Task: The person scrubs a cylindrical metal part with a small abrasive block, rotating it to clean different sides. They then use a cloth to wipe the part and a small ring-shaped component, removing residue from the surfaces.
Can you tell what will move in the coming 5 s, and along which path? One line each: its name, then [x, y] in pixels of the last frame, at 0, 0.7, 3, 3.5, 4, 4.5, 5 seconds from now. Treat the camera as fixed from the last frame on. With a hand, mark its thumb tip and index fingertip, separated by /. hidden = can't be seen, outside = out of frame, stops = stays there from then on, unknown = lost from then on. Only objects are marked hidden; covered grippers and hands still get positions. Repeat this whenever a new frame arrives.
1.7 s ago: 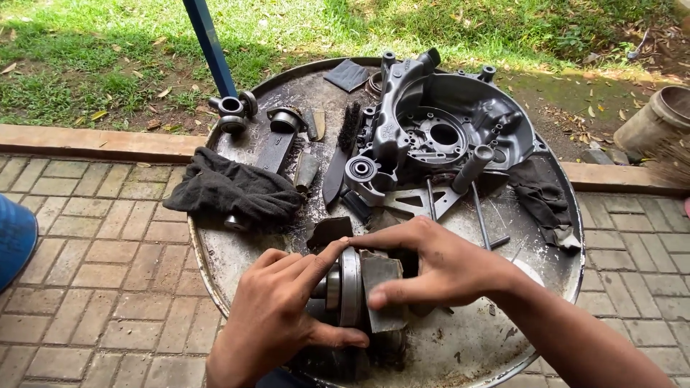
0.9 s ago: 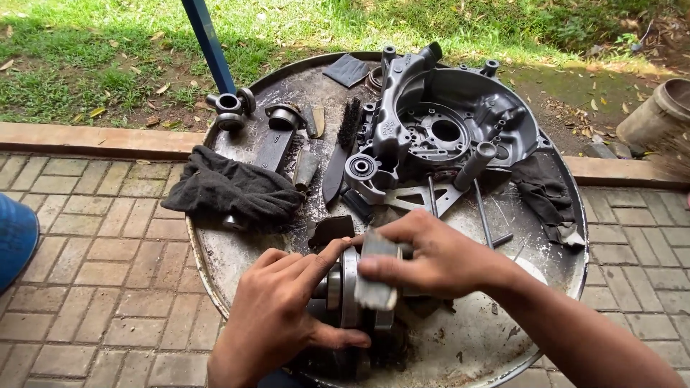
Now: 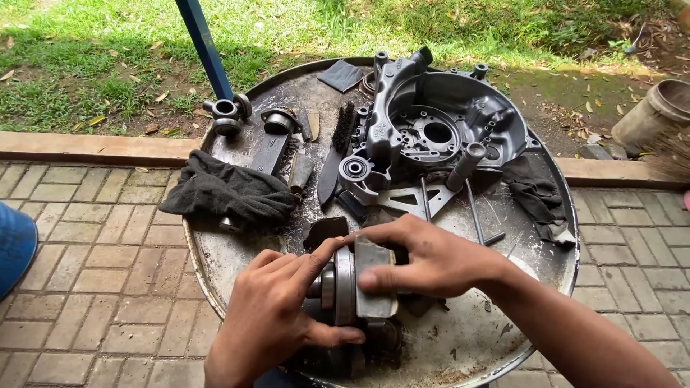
small gray abrasive pad: [375, 279] [373, 283] [381, 244] [373, 267] [376, 268] [385, 291] [382, 274]
right hand: [359, 282]/[329, 252] [360, 288]/[341, 242] [361, 240]/[353, 245] [361, 264]/[341, 249] [364, 273]/[343, 240] [368, 282]/[342, 226] [369, 294]/[342, 233]

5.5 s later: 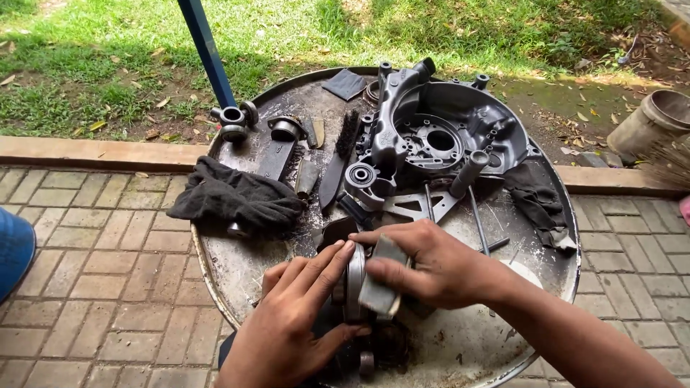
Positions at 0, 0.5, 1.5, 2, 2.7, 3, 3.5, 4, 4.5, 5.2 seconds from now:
small gray abrasive pad: [383, 276] [390, 318] [385, 278] [386, 272] [386, 294] [384, 278] [383, 248] [385, 269] [378, 245] [395, 299]
left hand: [365, 329]/[347, 247] [360, 325]/[347, 248] [366, 332]/[354, 254] [369, 332]/[355, 260] [370, 328]/[333, 265] [371, 331]/[332, 278] [370, 333]/[330, 280] [370, 331]/[330, 279] [372, 334]/[328, 283] [368, 336]/[336, 279]
right hand: [370, 284]/[348, 240] [372, 320]/[348, 234] [371, 275]/[356, 257] [374, 278]/[371, 271] [370, 287]/[367, 263] [367, 276]/[361, 247] [368, 250]/[366, 241] [370, 268]/[358, 238] [370, 246]/[365, 237] [389, 305]/[355, 247]

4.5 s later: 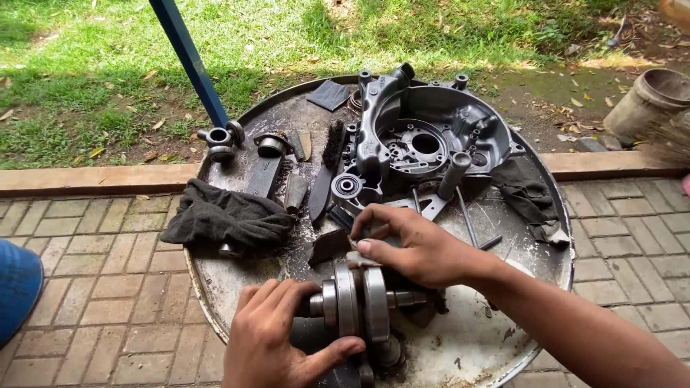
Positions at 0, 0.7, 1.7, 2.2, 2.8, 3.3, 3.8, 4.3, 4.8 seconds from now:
small gray abrasive pad: [364, 253] [383, 308] [382, 287] [368, 255] [375, 262] [370, 276] [390, 270] [381, 287] [384, 271]
right hand: [357, 256]/[352, 246] [375, 315]/[342, 258] [368, 286]/[342, 262] [361, 257]/[354, 259] [365, 266]/[349, 258] [361, 281]/[348, 267] [378, 277]/[349, 261] [365, 295]/[347, 265] [371, 278]/[351, 263]

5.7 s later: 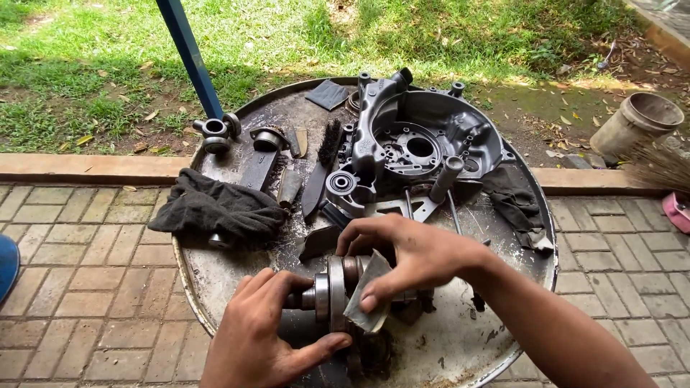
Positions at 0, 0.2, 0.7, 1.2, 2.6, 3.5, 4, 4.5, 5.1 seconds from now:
steel crankshaft with connecting rod: [347, 299] [353, 301] [349, 298] [352, 295] [352, 272] [347, 301] [361, 302] [360, 295] [359, 296]
small gray abrasive pad: [370, 292] [362, 262] [370, 282] [386, 216] [388, 218] [387, 217] [398, 217] [397, 237] [388, 225]
left hand: [348, 341]/[312, 291] [349, 339]/[312, 291] [349, 339]/[312, 290] [354, 343]/[316, 285] [327, 272]/[312, 275] [312, 298]/[313, 277] [319, 297]/[313, 279] [322, 284]/[311, 274] [336, 266]/[300, 287]
right hand: [363, 296]/[340, 261] [356, 265]/[339, 259] [367, 287]/[339, 257] [378, 220]/[373, 217] [381, 223]/[376, 219] [386, 218]/[377, 213] [400, 228]/[376, 214] [378, 253]/[397, 233] [373, 248]/[379, 237]

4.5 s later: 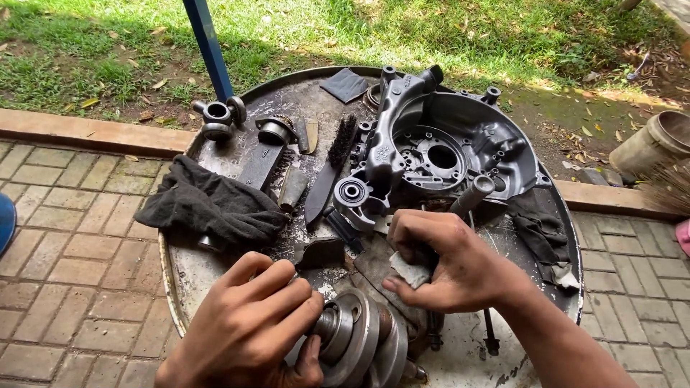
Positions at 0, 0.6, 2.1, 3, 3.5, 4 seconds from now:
steel crankshaft with connecting rod: [362, 342] [362, 348] [339, 345] [335, 323] [355, 318] [342, 314]
small gray abrasive pad: [411, 268] [401, 253] [383, 324] [395, 270] [420, 261] [430, 246]
left hand: [318, 325]/[306, 307] [337, 309]/[292, 326] [316, 309]/[276, 328] [305, 282]/[275, 310] [391, 345]/[350, 258] [359, 304]/[332, 265]
right hand: [386, 284]/[411, 264] [381, 278]/[390, 266] [387, 355]/[359, 348] [412, 266]/[394, 260] [429, 260]/[420, 250] [440, 246]/[431, 235]

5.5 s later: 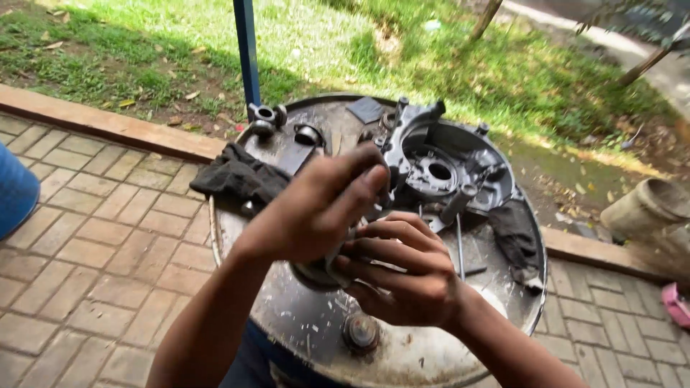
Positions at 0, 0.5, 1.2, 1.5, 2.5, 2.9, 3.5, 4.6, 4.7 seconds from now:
steel crankshaft with connecting rod: [323, 264] [300, 235] [318, 239] [327, 238] [333, 235] [333, 234] [322, 229] [327, 239] [328, 239]
small gray abrasive pad: [341, 262] [319, 218] hidden hidden [404, 189] [392, 228] hidden [385, 246] [392, 210]
left hand: [384, 180]/[376, 194] [327, 142]/[329, 161] [364, 183]/[365, 187] [372, 178]/[370, 186] [371, 180]/[370, 188] [374, 186]/[367, 195] [374, 187]/[370, 192] [377, 194]/[370, 192] [380, 188]/[370, 189]
right hand: [348, 273]/[346, 258] [338, 232]/[324, 215] [371, 246]/[352, 245] [377, 237]/[361, 238] [414, 193]/[413, 186] [389, 231]/[380, 224] [364, 250]/[357, 243] [372, 249]/[371, 250] [387, 224]/[375, 231]

